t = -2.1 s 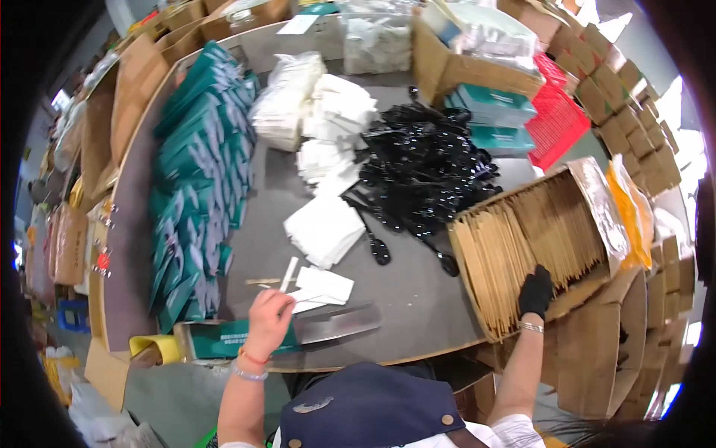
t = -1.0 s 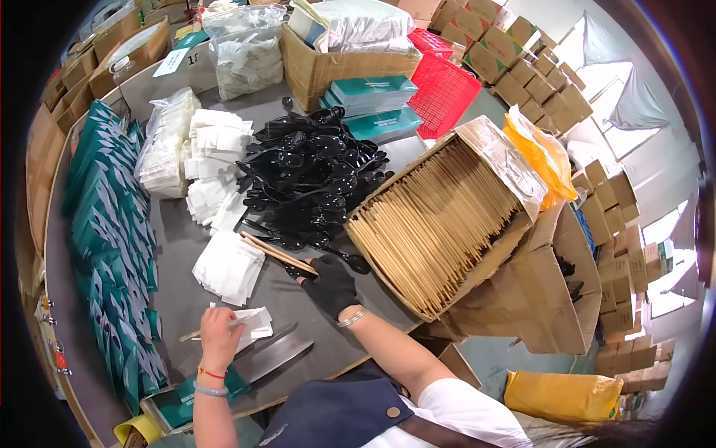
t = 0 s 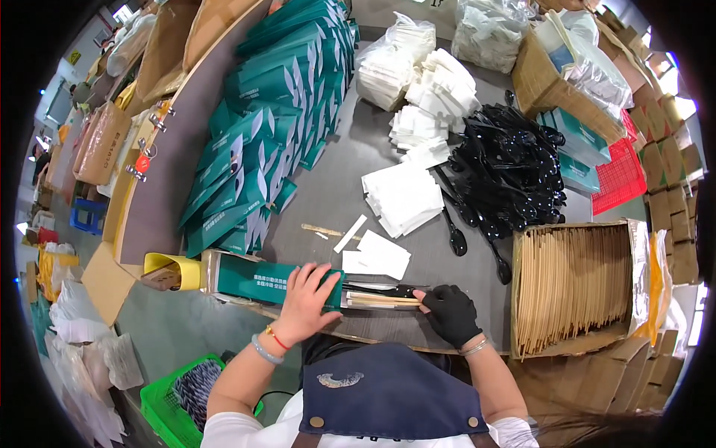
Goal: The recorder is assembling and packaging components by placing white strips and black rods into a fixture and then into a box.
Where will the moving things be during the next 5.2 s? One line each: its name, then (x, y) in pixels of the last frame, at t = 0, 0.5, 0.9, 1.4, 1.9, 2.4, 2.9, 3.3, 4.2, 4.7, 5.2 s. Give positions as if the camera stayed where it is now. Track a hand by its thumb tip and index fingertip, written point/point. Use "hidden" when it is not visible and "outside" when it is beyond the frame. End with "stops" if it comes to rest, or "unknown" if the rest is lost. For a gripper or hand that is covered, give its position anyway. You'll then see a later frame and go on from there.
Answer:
metal guide scoop: (386, 296) (386, 296) (385, 303) (405, 276) (394, 297) stops
green paper sleeve: (277, 282) (311, 287) (273, 285) (226, 224) stops
green paper sleeve: hidden hidden hidden (272, 282) (279, 283) (277, 284) (277, 284) (277, 284) (280, 283) (303, 286) (261, 275)
pair of wooden chopsticks: hidden hidden hidden hidden hidden hidden hidden (491, 217) (392, 297) (390, 302) hidden
black plastic spoon: (455, 235) (455, 235) (455, 235) (455, 235) (455, 235) (455, 235) (455, 235) (455, 235) (397, 295) (382, 290) hidden
white napkin with toothpick packet: (385, 252) (385, 252) (385, 252) (385, 252) (385, 252) (385, 252) (388, 255) (401, 274) (378, 302) hidden hidden
left hand: (338, 316)/(339, 281) (362, 310)/(374, 277) (357, 303)/(361, 299) (337, 271)/(327, 236) (349, 294)/(317, 254) (348, 245)/(340, 234) (369, 248)/(369, 239) (381, 280)/(377, 268) (343, 319)/(348, 287) (362, 315)/(372, 280) (334, 295)/(354, 287)
right hand: (421, 310)/(418, 293) (387, 307)/(392, 296) (397, 316)/(404, 286) (418, 304)/(437, 275) (407, 315)/(417, 286) (446, 292)/(459, 273) (560, 306)/(564, 308) (491, 267)/(500, 263) (427, 314)/(425, 294) (412, 305)/(415, 300) (410, 313)/(422, 283)

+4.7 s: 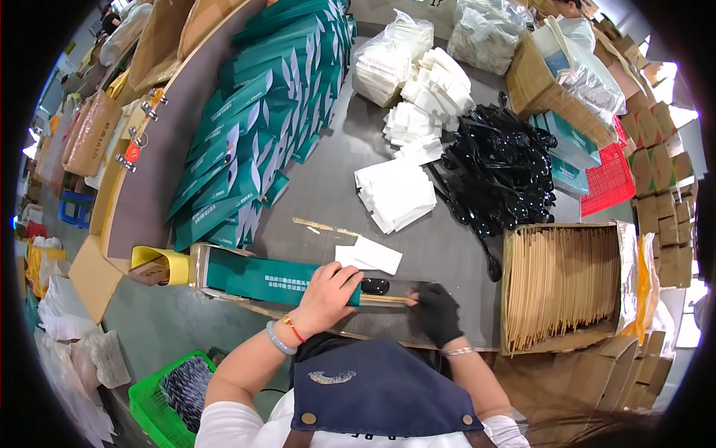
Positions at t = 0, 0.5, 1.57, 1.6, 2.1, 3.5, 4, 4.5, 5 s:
metal guide scoop: (392, 293) (383, 292) (375, 294) stops
green paper sleeve: (293, 282) (251, 271) (214, 219) (214, 219) (214, 219) hidden hidden hidden hidden
white napkin with toothpick packet: (378, 255) (378, 255) (375, 258) (376, 259) (396, 249) stops
stack of white napkins: (395, 194) (395, 194) (395, 194) (395, 194) (409, 197) (414, 206) stops
clear bag of toothpick packets: (392, 58) (392, 58) (392, 58) (392, 58) (392, 58) (378, 68) (380, 68) (386, 63) (385, 64)
left hand: (352, 312)/(363, 276) (325, 292)/(345, 283) (354, 272)/(348, 252) (358, 268)/(352, 252) (395, 217)/(395, 178) (355, 99)/(372, 77) (369, 113)/(381, 65) (382, 99)/(381, 51) (376, 109)/(382, 59)
right hand: (402, 302)/(405, 297) (400, 310)/(413, 280) (394, 292)/(406, 270) (412, 287)/(425, 267) (444, 284)/(452, 275) (435, 296)/(443, 284) stops

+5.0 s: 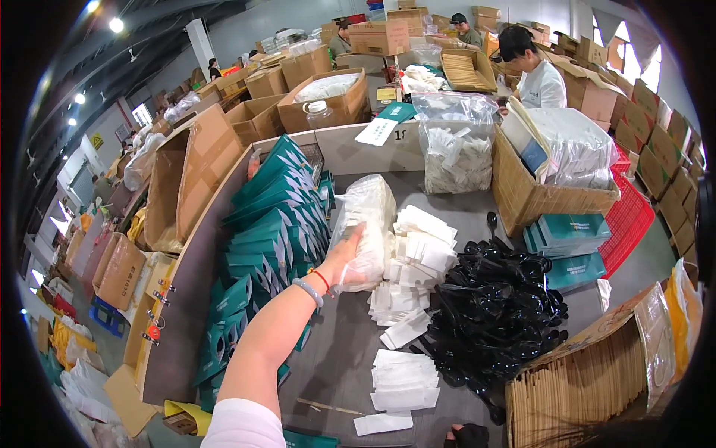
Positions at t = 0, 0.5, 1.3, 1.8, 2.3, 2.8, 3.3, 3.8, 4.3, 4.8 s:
pair of wooden chopsticks: hidden hidden hidden hidden hidden hidden (523, 335) (469, 310) (398, 414) (427, 411)
white napkin with toothpick packet: (388, 421) (388, 421) (388, 421) (388, 421) (388, 421) (392, 418) (394, 420) outside outside outside
bunch of white toothpick packets: (360, 255) (340, 217) (343, 348) (349, 358) (345, 365) stops
left hand: (363, 282)/(359, 225) (354, 249)/(321, 198) (343, 377)/(340, 323) (356, 398)/(362, 354) (349, 346)/(346, 345) (374, 418)/(370, 413) (378, 419)/(380, 409) outside/(373, 439) outside outside
right hand: (448, 438)/(453, 427) (449, 438)/(454, 427) (452, 436)/(457, 428) (454, 432)/(459, 426) (502, 423)/(509, 417) (576, 405)/(581, 401) (533, 377)/(534, 368) (491, 343)/(498, 337) (415, 444)/(418, 440) (428, 445)/outside

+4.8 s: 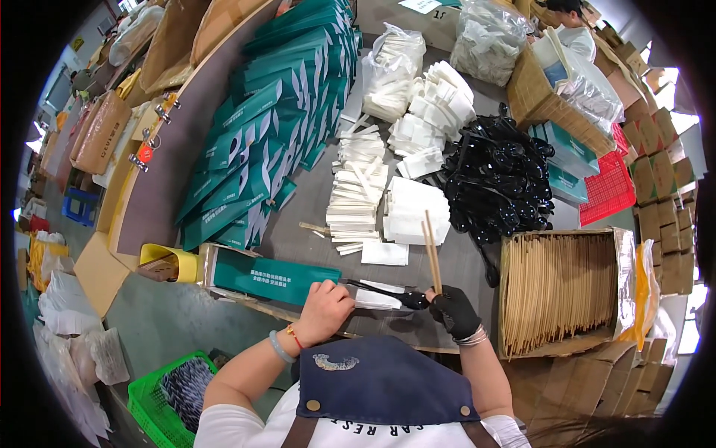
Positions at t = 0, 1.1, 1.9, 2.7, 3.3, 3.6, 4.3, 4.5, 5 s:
metal guide scoop: (380, 299) (380, 299) (380, 299) (404, 266) (405, 281) (408, 281) (388, 292) (384, 295) (380, 296)
green paper sleeve: (275, 280) (275, 281) (306, 284) (221, 225) (252, 121) (251, 124) (233, 165) stops
pair of wooden chopsticks: (432, 253) (387, 296) (381, 298) hidden hidden hidden hidden hidden hidden
pile of filled green sleeves: (276, 118) (276, 118) (276, 118) (276, 118) (283, 81) (287, 79) (283, 110) stops
left hand: (350, 311)/(353, 305) (350, 309)/(350, 297) (365, 308)/(384, 281) (272, 246)/(284, 220) (295, 171)/(264, 130) (286, 172)/(257, 140) (339, 290)/(318, 256) (341, 292)/(314, 253) (361, 244)/(344, 223)
right hand: (429, 293)/(428, 302) (421, 307)/(419, 292) (393, 300)/(396, 292) (415, 298)/(435, 274) (414, 307)/(434, 288) (419, 305)/(437, 287) (408, 317)/(425, 288) (405, 318)/(419, 288) (391, 296)/(403, 269)

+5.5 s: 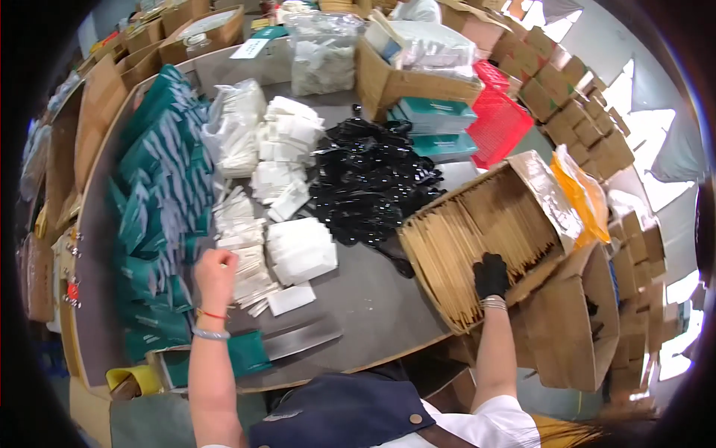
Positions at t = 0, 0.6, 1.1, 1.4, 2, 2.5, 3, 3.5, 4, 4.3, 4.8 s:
metal guide scoop: (302, 337) (302, 337) (302, 337) (302, 337) (302, 337) (302, 337) (302, 337) (315, 308) (303, 338) (281, 342) (297, 339)
green paper sleeve: (224, 357) (224, 357) (224, 357) (224, 357) (224, 357) (218, 358) (242, 353) (166, 313) (156, 324) stops
pair of wooden chopsticks: hidden (433, 227) (302, 173) (302, 166) (290, 333) (318, 337) hidden hidden hidden hidden hidden
white napkin with toothpick packet: (291, 298) (303, 297) (312, 334) (314, 335) (305, 341) (305, 341) hidden hidden hidden hidden hidden
left hand: (242, 259)/(238, 261) (289, 309)/(285, 300) (300, 343)/(297, 336) (296, 344)/(296, 341) (289, 366)/(289, 351) (283, 367)/(269, 333) (302, 356)/(299, 323) (199, 316)/(201, 304) (279, 347)/(240, 322) stops
right hand: (481, 264)/(490, 258) (443, 261)/(442, 259) (321, 201)/(335, 193) (322, 186)/(333, 185) (320, 332)/(320, 321) (351, 333)/(336, 321) (311, 355)/(309, 335) (345, 329)/(346, 297) (337, 351)/(332, 319) (303, 358)/(296, 326) (341, 352)/(340, 320)

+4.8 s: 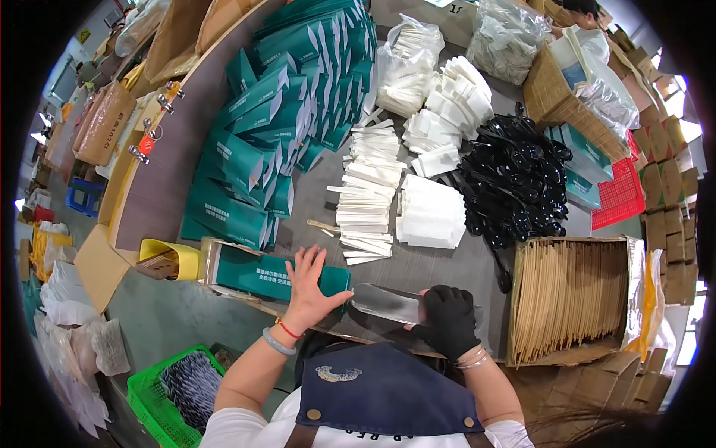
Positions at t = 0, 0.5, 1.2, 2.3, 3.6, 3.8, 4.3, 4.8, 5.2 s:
metal guide scoop: (394, 305) (407, 300) (407, 300) (407, 300) (407, 300) (407, 300) (407, 284) (401, 297) (367, 294)
green paper sleeve: (279, 277) (285, 280) (285, 280) (285, 280) (301, 284) (310, 285) (268, 247) (227, 210) (227, 210)
green paper sleeve: hidden hidden hidden hidden hidden hidden (320, 291) (320, 291) (280, 276)
pair of wooden chopsticks: hidden hidden hidden (487, 187) (385, 304) (387, 303) hidden hidden hidden
left hand: (348, 296)/(323, 252) (356, 254)/(360, 245) (354, 237)/(352, 237) (379, 303)/(380, 300) (358, 317)/(370, 280) (363, 311)/(380, 278) (319, 271)/(335, 262) (348, 294)/(321, 251) (348, 280)/(334, 244)
right hand: (409, 328)/(425, 298) (437, 295)/(448, 273) (554, 312)/(560, 311) (513, 208)/(518, 205) (399, 310)/(400, 304) (387, 309)/(395, 300) (423, 307)/(440, 275) (419, 321)/(433, 290) (370, 308)/(381, 279)

